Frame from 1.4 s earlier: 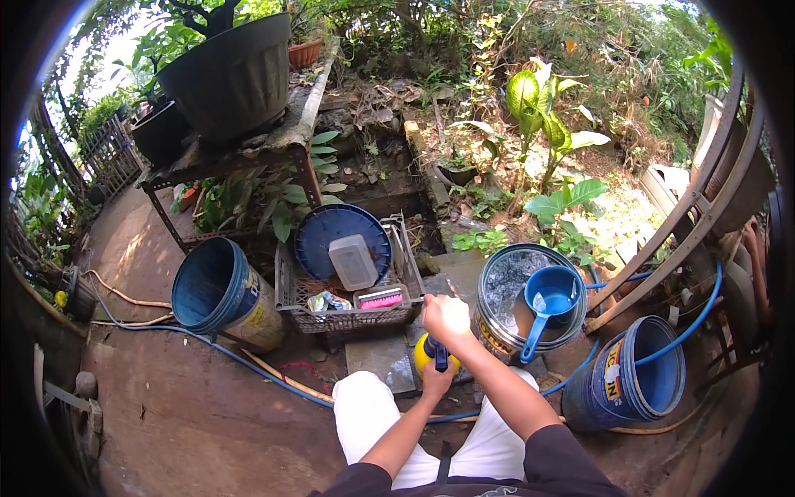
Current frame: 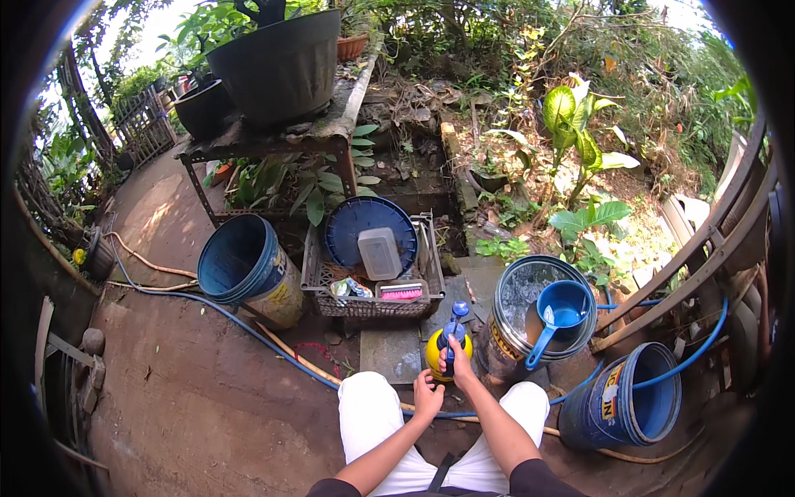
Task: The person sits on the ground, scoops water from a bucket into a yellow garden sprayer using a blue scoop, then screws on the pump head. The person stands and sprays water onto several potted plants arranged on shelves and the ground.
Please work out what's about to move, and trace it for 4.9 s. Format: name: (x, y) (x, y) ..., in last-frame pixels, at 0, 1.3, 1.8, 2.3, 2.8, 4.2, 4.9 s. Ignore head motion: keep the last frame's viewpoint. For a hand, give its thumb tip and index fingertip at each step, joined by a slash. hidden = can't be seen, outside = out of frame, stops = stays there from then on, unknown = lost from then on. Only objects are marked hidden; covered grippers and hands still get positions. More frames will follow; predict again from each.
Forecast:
yellow garden sprayer with blue pump head: (448, 350) hidden hidden hidden (35, 211) (56, 202) (60, 215)

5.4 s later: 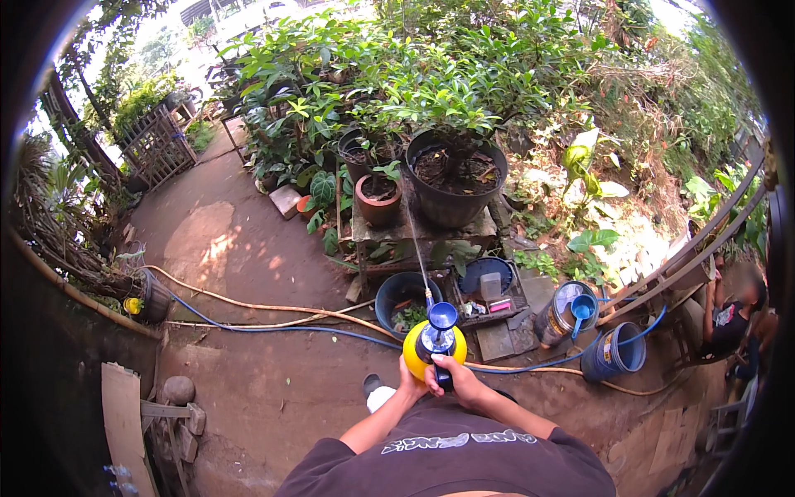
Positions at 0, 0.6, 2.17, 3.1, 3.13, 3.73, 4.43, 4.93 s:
yellow garden sprayer with blue pump head: (435, 348) (426, 347) (439, 342) (365, 317) (359, 312) (310, 297) (346, 299) (331, 305)
left hand: (403, 351)/(426, 346) (397, 356)/(420, 353) (405, 338)/(431, 338) (346, 315)/(372, 320) (341, 311)/(366, 315) (304, 298)/(324, 299) (334, 301)/(356, 306) (348, 254)/(348, 257)
right hand: (437, 355)/(432, 385) (427, 350)/(428, 383) (447, 344)/(436, 379) (348, 317)/(336, 347) (342, 313)/(331, 343) (289, 295)/(281, 320) (330, 294)/(322, 315) (347, 299)/(339, 321)

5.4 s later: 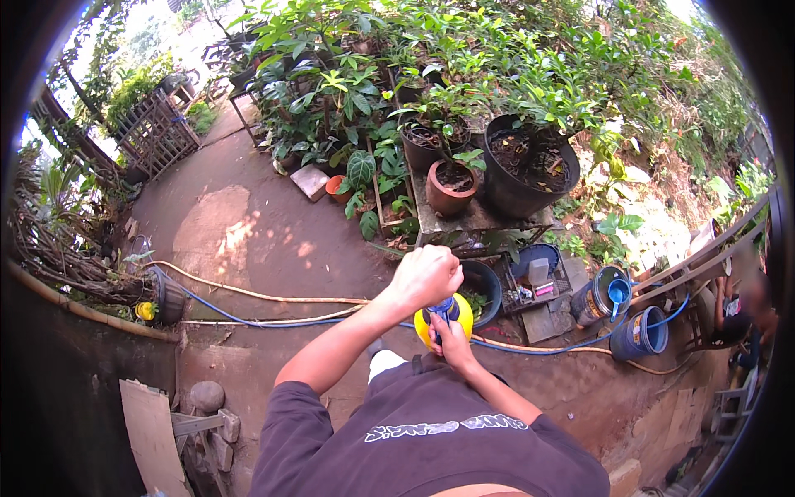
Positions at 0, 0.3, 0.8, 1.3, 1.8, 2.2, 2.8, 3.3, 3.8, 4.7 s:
yellow garden sprayer with blue pump head: (442, 317) (405, 303) (352, 277) (324, 276) (341, 262) (339, 258) (317, 253) (320, 220) (319, 162) (302, 132)
left hand: (461, 266)/(445, 271) (416, 217)/(403, 231) (361, 200)/(350, 212) (354, 203)/(348, 218) (325, 264)/(354, 274) (324, 255)/(354, 260) (305, 248)/(332, 251) (312, 222)/(334, 226) (311, 176)/(327, 176) (307, 140)/(311, 143)
right hand: (437, 313)/(434, 336) (401, 299)/(404, 320) (361, 276)/(360, 299) (338, 257)/(332, 281) (328, 255)/(320, 275) (317, 259)/(310, 276) (296, 255)/(287, 282) (287, 212)/(287, 241) (299, 145)/(291, 167) (289, 116)/(278, 122)

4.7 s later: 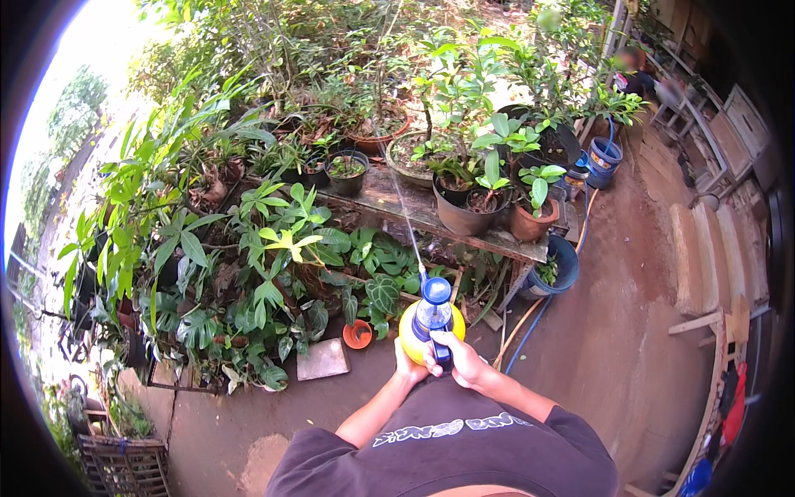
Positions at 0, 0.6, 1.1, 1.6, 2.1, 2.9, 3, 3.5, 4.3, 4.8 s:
yellow garden sprayer with blue pump head: (432, 327) (437, 351) (469, 375) (471, 390) (465, 397) (417, 408) (408, 409) (387, 410) (386, 377) (409, 327)
left hand: (397, 331)/(429, 326) (403, 346)/(433, 346) (432, 366)/(466, 365) (436, 378)/(464, 375) (430, 388)/(457, 380) (392, 398)/(417, 391) (386, 400)/(411, 393) (367, 403)/(393, 403) (362, 371)/(389, 362) (381, 327)/(403, 314)
right hand: (438, 330)/(429, 354) (446, 361)/(430, 377) (483, 393)/(468, 407) (487, 411)/(474, 426) (483, 419)/(471, 432) (421, 428)/(411, 440) (412, 428)/(403, 439) (387, 426)/(379, 439) (390, 391)/(383, 406) (419, 342)/(415, 363)

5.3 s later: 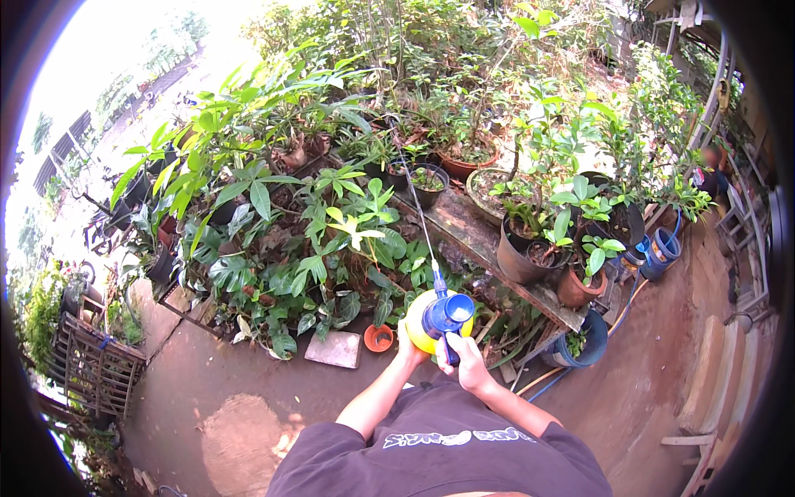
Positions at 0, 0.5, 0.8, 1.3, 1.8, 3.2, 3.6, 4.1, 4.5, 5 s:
yellow garden sprayer with blue pump head: (440, 318) (430, 307) (420, 322) (399, 325) (442, 345) (526, 427) (524, 424) (499, 425) (502, 429) (477, 413)
left hand: (405, 315)/(427, 305) (402, 309)/(425, 301) (399, 320)/(420, 319) (434, 263)/(418, 271) (516, 289)/(490, 297) (483, 378)/(477, 395) (494, 401)/(512, 417) (477, 409)/(499, 416) (475, 406)/(495, 420) (444, 399)/(470, 407)
right hand: (451, 334)/(440, 354) (446, 313)/(432, 333) (421, 318)/(414, 339) (413, 317)/(405, 340) (455, 344)/(439, 356) (540, 431)/(520, 439) (543, 439)/(523, 446) (521, 429)/(504, 440) (531, 434)/(511, 444) (492, 424)/(474, 447)

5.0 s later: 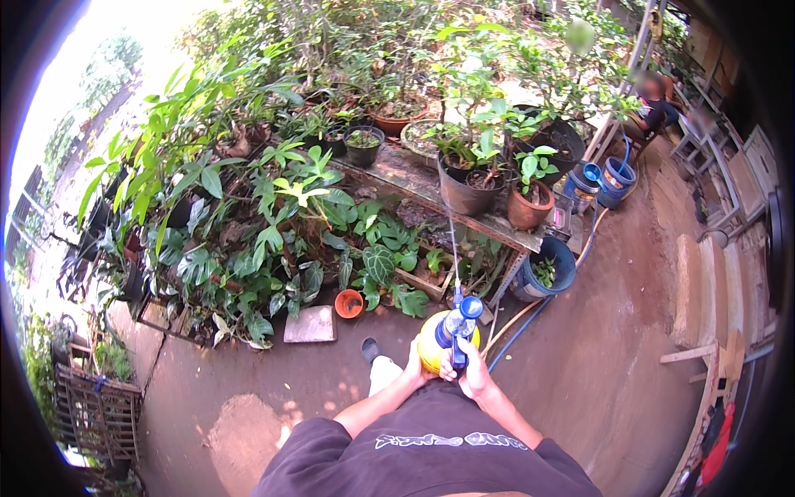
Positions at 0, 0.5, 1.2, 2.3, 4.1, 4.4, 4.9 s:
yellow garden sprayer with blue pump head: (450, 338) (417, 341) (341, 361) (298, 384) (331, 400) (315, 401) (330, 386)
left hand: (417, 335)/(445, 340) (389, 346)/(417, 339) (330, 370)/(346, 353) (298, 394)/(308, 378) (276, 363)/(289, 362) (290, 352)/(283, 363) (314, 314)/(314, 331)
right hand: (462, 338)/(451, 366) (421, 340)/(423, 368) (333, 365)/(350, 389) (279, 383)/(293, 400) (321, 392)/(334, 409) (309, 387)/(324, 405) (321, 358)/(332, 380)

